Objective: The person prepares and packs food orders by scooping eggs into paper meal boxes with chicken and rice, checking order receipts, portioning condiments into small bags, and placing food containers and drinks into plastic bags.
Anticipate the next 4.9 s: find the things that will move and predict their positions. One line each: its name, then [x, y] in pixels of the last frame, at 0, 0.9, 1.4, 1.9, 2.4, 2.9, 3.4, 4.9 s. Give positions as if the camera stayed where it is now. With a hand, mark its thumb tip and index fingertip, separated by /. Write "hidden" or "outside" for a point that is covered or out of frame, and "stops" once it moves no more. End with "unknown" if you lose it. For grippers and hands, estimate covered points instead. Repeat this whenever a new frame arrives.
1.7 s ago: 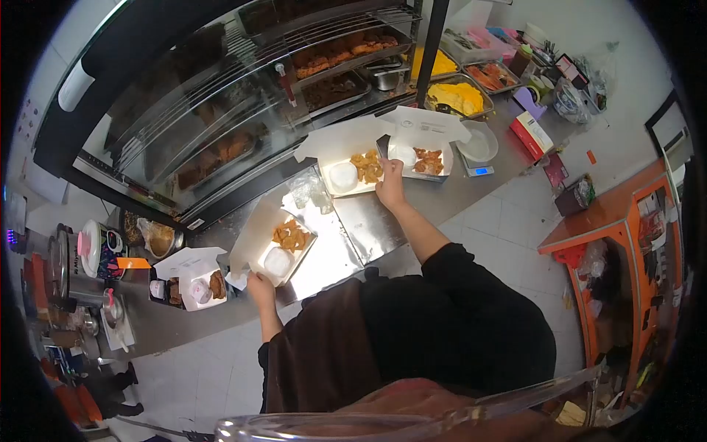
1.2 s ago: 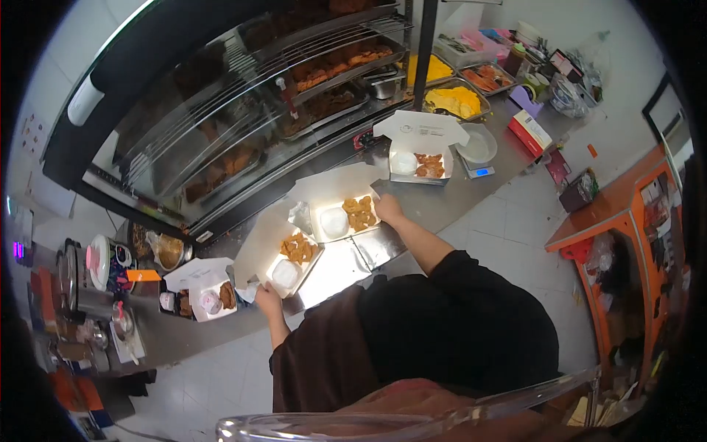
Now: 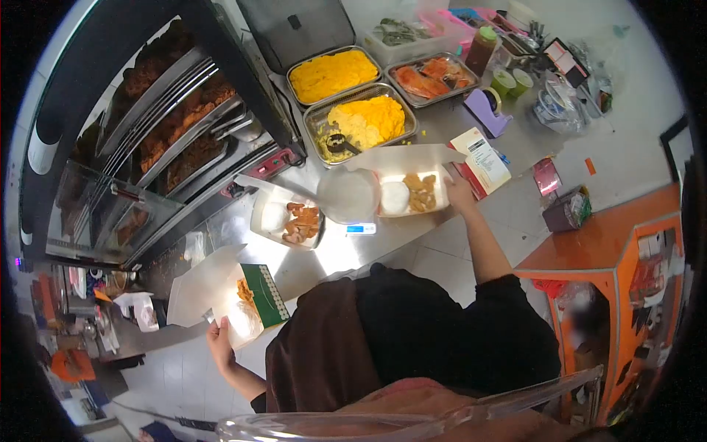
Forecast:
paper meal box with rice and chicken: [247, 307] [362, 215] [359, 187] stops
paper meal box with rice and chicken: [410, 193] [415, 162] [421, 160] stops
white paper order receipt: [210, 317] [297, 234] [339, 221] [360, 179] [417, 109] [382, 110] [347, 111] [339, 167]
left hand: [224, 318]/[230, 316] [324, 228]/[319, 228] [346, 245]/[328, 198] [364, 210]/[350, 166] [425, 133]/[403, 95] [399, 134]/[357, 101] [366, 130]/[322, 106] [366, 191]/[299, 161]
right hand: [444, 179]/[450, 182] [455, 157]/[456, 148] [378, 234]/[378, 201] [388, 192]/[383, 160] [467, 109]/[464, 98] [418, 54]/[414, 47] [395, 50]/[388, 39] [366, 180]/[357, 175]

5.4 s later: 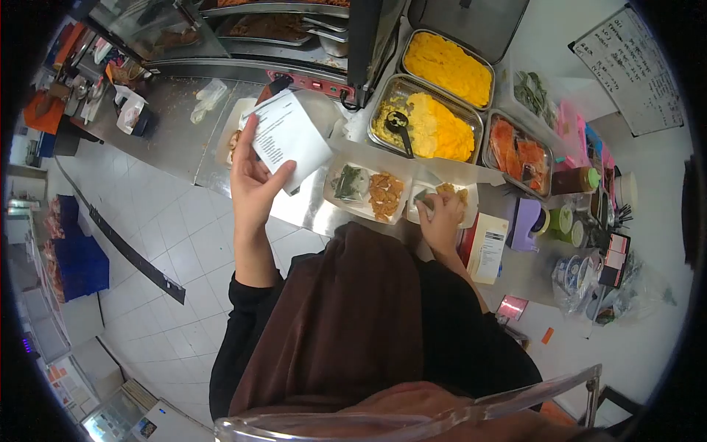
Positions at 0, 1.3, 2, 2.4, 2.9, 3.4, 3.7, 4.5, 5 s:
white paper order receipt: [287, 139] [352, 137] [300, 135] [299, 139] [299, 147] [285, 147] [287, 147] [301, 188] [293, 192]
black serving scoop: [397, 123] [397, 122] [412, 131] [413, 140] [384, 131] [394, 113] [417, 105] [386, 143] [406, 145]
left hand: [293, 164]/[258, 116] [350, 157]/[349, 145] [328, 171]/[317, 144] [327, 174]/[316, 146] [325, 178]/[313, 153] [315, 178]/[302, 154] [324, 174]/[306, 153] [330, 202]/[317, 191] [309, 207]/[295, 191]
right hand: [424, 207]/[435, 197] [401, 131]/[413, 134] [425, 141]/[427, 142] [419, 151]/[425, 152] [391, 139]/[397, 141] [409, 114]/[413, 123] [431, 109]/[433, 108] [399, 141]/[402, 142] [428, 154]/[434, 168]

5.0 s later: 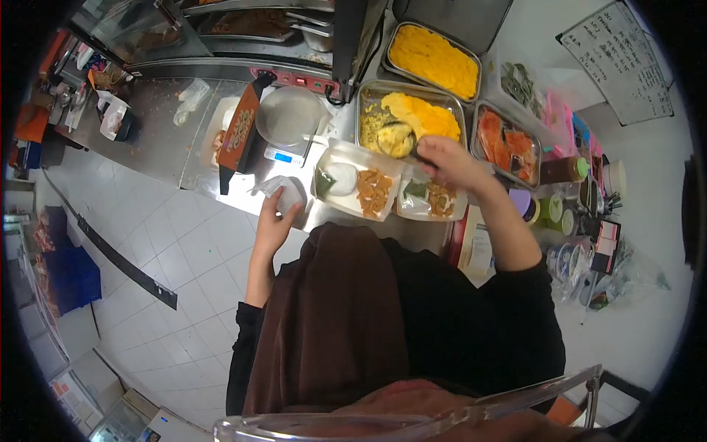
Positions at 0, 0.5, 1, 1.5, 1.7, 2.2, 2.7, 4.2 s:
white paper order receipt: [281, 191] [282, 192] [274, 188] [268, 187] [271, 187] [269, 191] [273, 194] [300, 191]
black serving scoop: [395, 139] [371, 192] [415, 114] [410, 112] [402, 113] [390, 119] [382, 136] [380, 150]
left hand: [298, 206]/[283, 190] [300, 206]/[287, 187] [287, 202]/[278, 185] [283, 200]/[273, 186] [285, 201]/[277, 189] [285, 206]/[277, 195] [289, 210]/[282, 199] [324, 207]/[313, 194]
right hand: [418, 148]/[424, 162] [384, 213]/[384, 204] [432, 123]/[427, 134] [403, 124]/[405, 124] [402, 110]/[404, 116] [401, 129]/[399, 126] [399, 135]/[399, 131] [389, 161]/[398, 149]

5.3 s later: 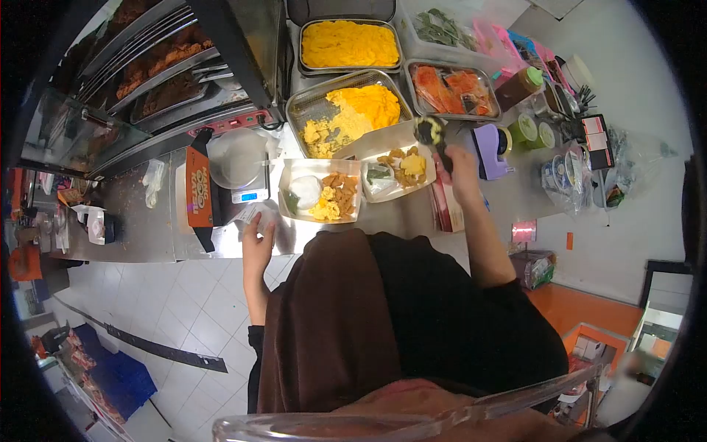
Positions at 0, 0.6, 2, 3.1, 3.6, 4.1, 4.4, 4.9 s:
white paper order receipt: [255, 215] [302, 203] [572, 170] [523, 180] [491, 180] [484, 181] stops
black serving scoop: [429, 131] [331, 111] [331, 111] [331, 111] [331, 111] hidden hidden hidden
left hand: [272, 223]/[261, 214] [298, 217]/[274, 178] [598, 189]/[598, 155] [540, 193]/[543, 179] [511, 202]/[509, 189] [530, 201]/[530, 190] [576, 202]/[578, 183] [592, 184]/[591, 183]
right hand: [447, 152]/[439, 158] [447, 171]/[444, 167] [536, 255]/[529, 258] [608, 195]/[602, 191] [607, 193]/[599, 184] [595, 200]/[592, 196] [584, 183]/[581, 180] [599, 165]/[598, 156]

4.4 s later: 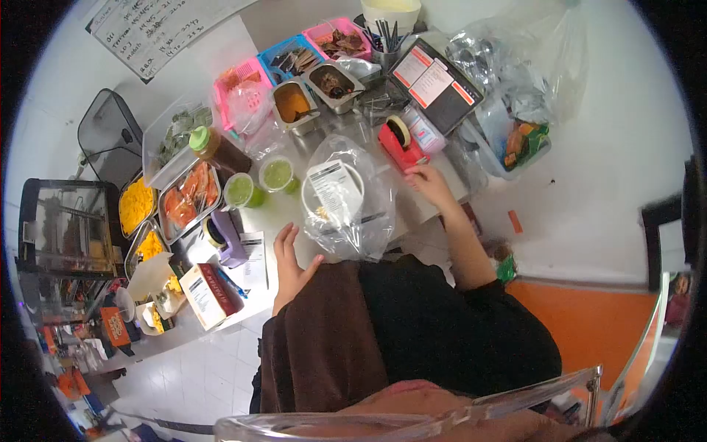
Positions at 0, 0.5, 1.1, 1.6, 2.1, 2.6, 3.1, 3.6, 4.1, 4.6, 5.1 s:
clear plastic drink bag: [263, 141] [263, 141] [263, 141] [256, 136] [229, 258] [270, 278] [280, 280] [279, 279] [276, 271] [278, 268] [278, 277]
plastic cup of green drink: [278, 175] [278, 175] [278, 175] [278, 175] [278, 175] [274, 174] [259, 275] [265, 269] [264, 261] [265, 259] [274, 268]
left hand: [322, 256]/[298, 231] [339, 209]/[333, 210] [285, 240]/[275, 243] [270, 297]/[265, 300] [233, 275]/[223, 274] [260, 293]/[262, 292] [262, 286]/[268, 282] [282, 280]/[273, 278] [281, 274]/[264, 273] [284, 277]/[276, 271] [269, 292]/[264, 289]
right hand: [412, 176]/[408, 173] [376, 146]/[367, 133] [373, 113]/[366, 112] [265, 144]/[264, 144] [270, 270]/[256, 282] [260, 176]/[256, 151] [261, 280]/[234, 262] [275, 279]/[243, 260] [275, 279]/[253, 254] [272, 278]/[257, 252] [293, 274]/[263, 256]

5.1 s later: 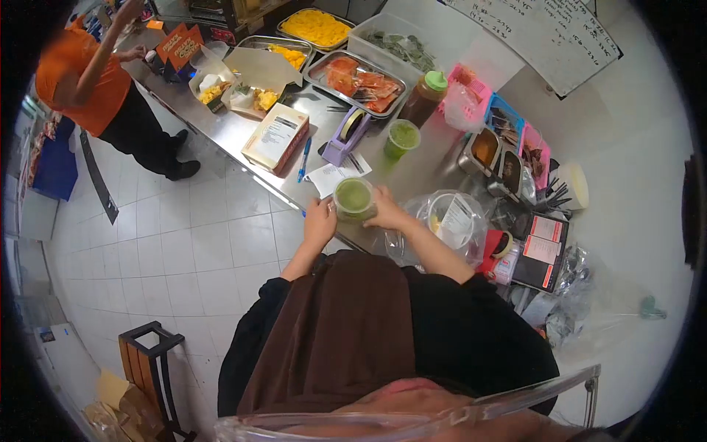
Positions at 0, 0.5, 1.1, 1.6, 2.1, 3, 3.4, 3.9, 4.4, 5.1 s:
clear plastic drink bag: [352, 208] [354, 208] [353, 211] [351, 215] [358, 210] [376, 211] [396, 210] [376, 199] stops
plastic cup of green drink: [402, 139] [402, 138] [392, 175] [361, 197] [362, 193] [377, 207] stops
left hand: [331, 205]/[328, 198] [334, 208]/[336, 199] [327, 208]/[331, 211] [334, 204]/[340, 203] [345, 184]/[341, 208] [379, 186]/[369, 183] [397, 177]/[395, 153] [369, 164]/[375, 141] [379, 161]/[370, 150] [378, 161]/[373, 166]
right hand: [364, 221]/[367, 185] [387, 142]/[424, 129] [404, 160]/[377, 160] [373, 188]/[373, 182] [384, 178]/[384, 168] [392, 180]/[387, 184] [415, 174]/[407, 158] [386, 159]/[387, 135] [393, 157]/[384, 154] [388, 174]/[394, 162]

